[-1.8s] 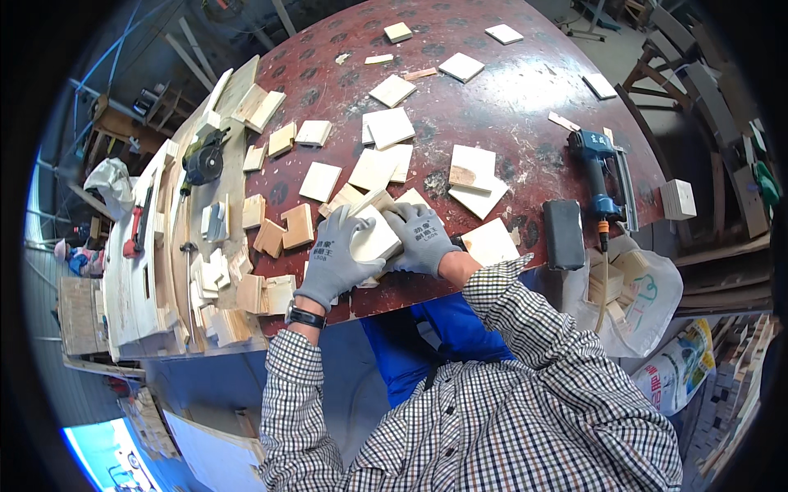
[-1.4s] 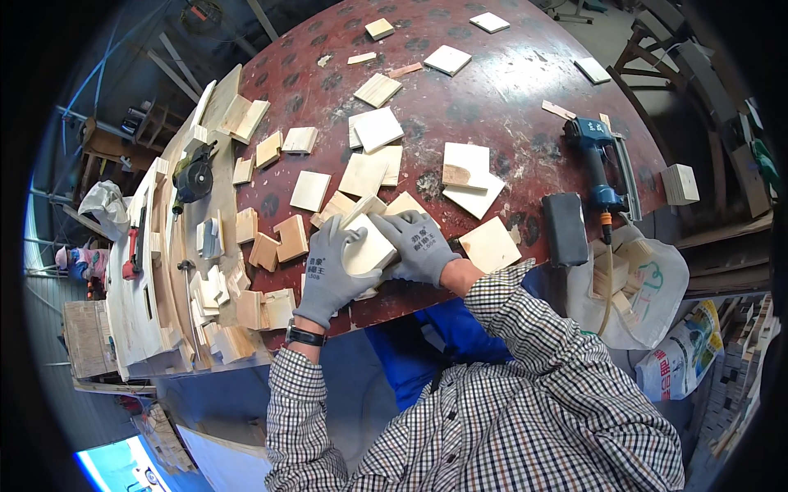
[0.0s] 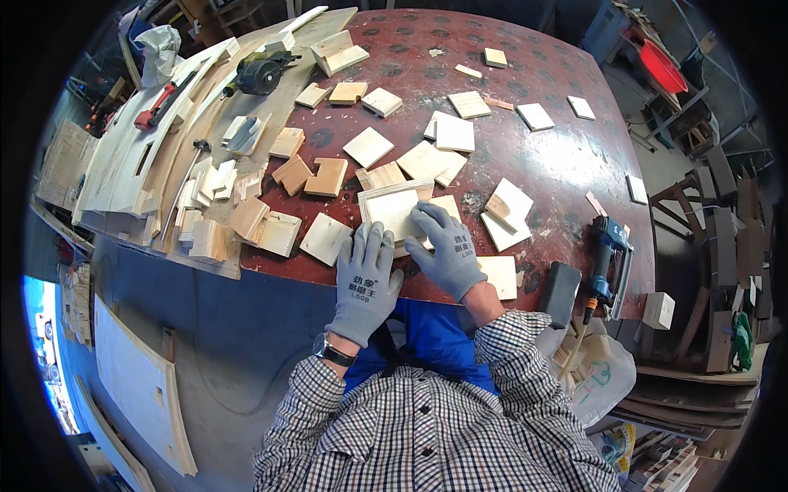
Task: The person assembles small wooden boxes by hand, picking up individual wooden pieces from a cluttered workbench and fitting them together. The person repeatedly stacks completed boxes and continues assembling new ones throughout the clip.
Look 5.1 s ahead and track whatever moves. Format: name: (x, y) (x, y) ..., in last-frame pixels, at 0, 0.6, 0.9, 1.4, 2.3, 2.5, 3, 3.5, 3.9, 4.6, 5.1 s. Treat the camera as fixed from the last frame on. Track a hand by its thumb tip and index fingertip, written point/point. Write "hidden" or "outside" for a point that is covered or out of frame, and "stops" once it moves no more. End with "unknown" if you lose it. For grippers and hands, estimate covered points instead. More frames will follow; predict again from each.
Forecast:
partly assembled wooden box: (394, 212) (398, 217) (398, 218) (402, 221) (412, 247) (413, 248) (404, 250) (412, 249) stops
pale square board with small knots: (326, 239) (326, 239) (326, 239) (326, 239) (326, 239) (326, 239) (326, 239) (326, 239) (356, 235) stops
pale notched wooden block: (278, 232) (278, 232) (278, 232) (278, 232) (278, 232) (278, 232) (278, 232) (278, 232) (316, 229) stops
stack of brown notched wood pieces: (248, 219) (248, 219) (248, 219) (248, 219) (248, 219) (248, 219) (248, 219) (248, 219) (248, 219) (256, 220) (274, 225)
left hand: (397, 273)/(387, 235) (395, 268)/(393, 236) (397, 254)/(357, 217) (402, 258)/(366, 219) (422, 279)/(379, 242) (421, 280)/(377, 242) (418, 281)/(375, 244) (338, 276)/(320, 245) (337, 261)/(321, 241) (269, 235)/(246, 212) (288, 240)/(262, 219)
right hand: (410, 244)/(415, 215) (414, 250)/(419, 215) (412, 250)/(423, 210) (412, 234)/(426, 210) (424, 265)/(439, 234) unknown

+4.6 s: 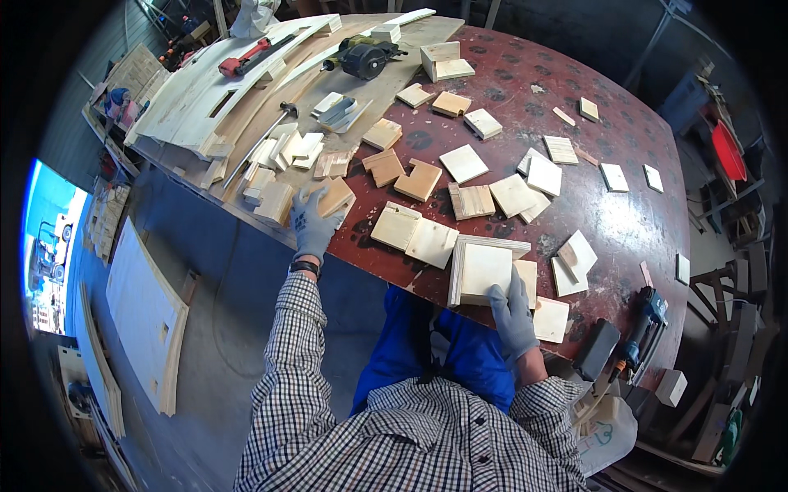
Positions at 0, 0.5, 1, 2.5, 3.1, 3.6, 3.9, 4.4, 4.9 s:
partly assembled wooden box: (484, 269) (485, 270) (478, 272) (480, 274) (477, 276) (479, 273) (470, 266) (467, 267) (461, 265)
stack of brown notched wood pieces: (332, 198) (350, 208) stops
plain pale square board: (511, 194) (511, 194) (511, 194) (511, 194) (523, 192) (550, 189) (504, 221) stops
pale square board with a dark corner: (537, 205) (537, 205) (537, 205) hidden hidden (565, 193) (544, 228) (550, 227) (550, 227)
left hand: (340, 216)/(324, 188) (359, 227)/(340, 199) (385, 268)/(338, 234) (463, 311)/(447, 264) (459, 310)/(450, 266) (460, 309)/(447, 262) (455, 303)/(443, 260) (453, 304)/(441, 261) (448, 302)/(435, 259)
right hand: (495, 290)/(511, 265) (494, 289)/(511, 265) (490, 291)/(507, 270) (545, 209)/(542, 198) (517, 214)/(532, 193) (557, 203)/(562, 201) (548, 215)/(551, 206) (558, 273)/(585, 242) (543, 281)/(575, 252)

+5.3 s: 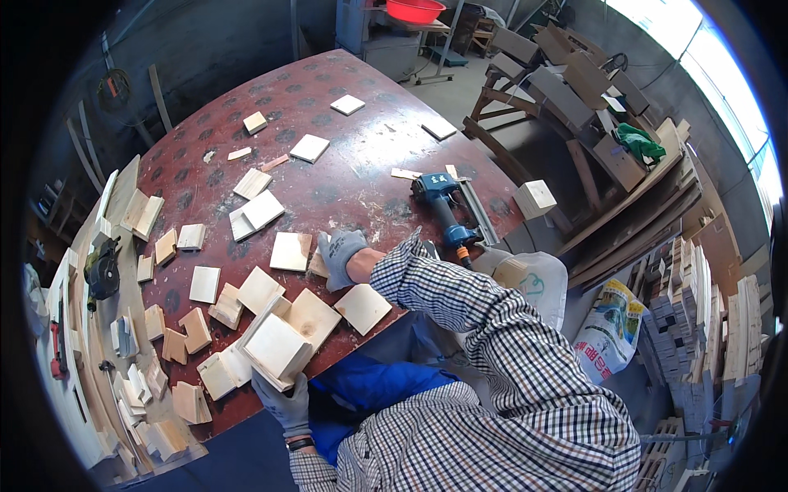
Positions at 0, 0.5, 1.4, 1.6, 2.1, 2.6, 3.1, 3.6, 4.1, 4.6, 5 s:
partly assembled wooden box: (275, 346) (272, 346) (272, 349) (280, 342) (281, 341) (283, 339) (290, 332) (295, 327) (292, 324) (291, 327) (285, 334)
left hand: (297, 374)/(254, 365) (295, 374)/(253, 364) (296, 376)/(250, 368) (307, 371)/(258, 362) (310, 357)/(260, 354) (308, 358)/(257, 356) (310, 353)/(261, 351) (315, 348)/(268, 349) (313, 349)/(268, 346) (312, 350)/(266, 349) (308, 353)/(263, 353)
right hand: (333, 287)/(330, 240) (322, 278)/(328, 235) (314, 274)/(322, 229) (315, 244)/(322, 216) (285, 323)/(297, 321) (288, 351)/(297, 315) (321, 350)/(297, 309) (320, 347)/(300, 309) (315, 349)/(301, 310) (317, 348)/(297, 310) (371, 266)/(360, 255)

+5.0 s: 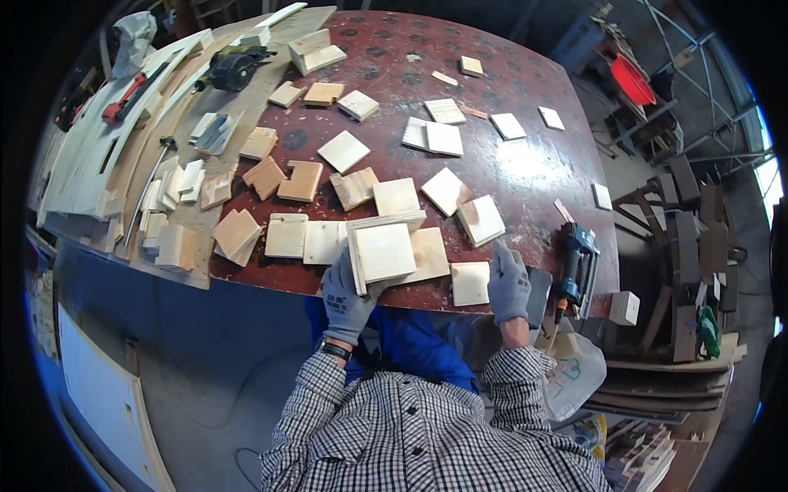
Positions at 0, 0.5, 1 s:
thin square board with a reddish corner: (470, 283) (478, 279) (500, 265)
right hand: (497, 258)/(496, 243) (455, 291)/(479, 270) (512, 270)/(507, 255)

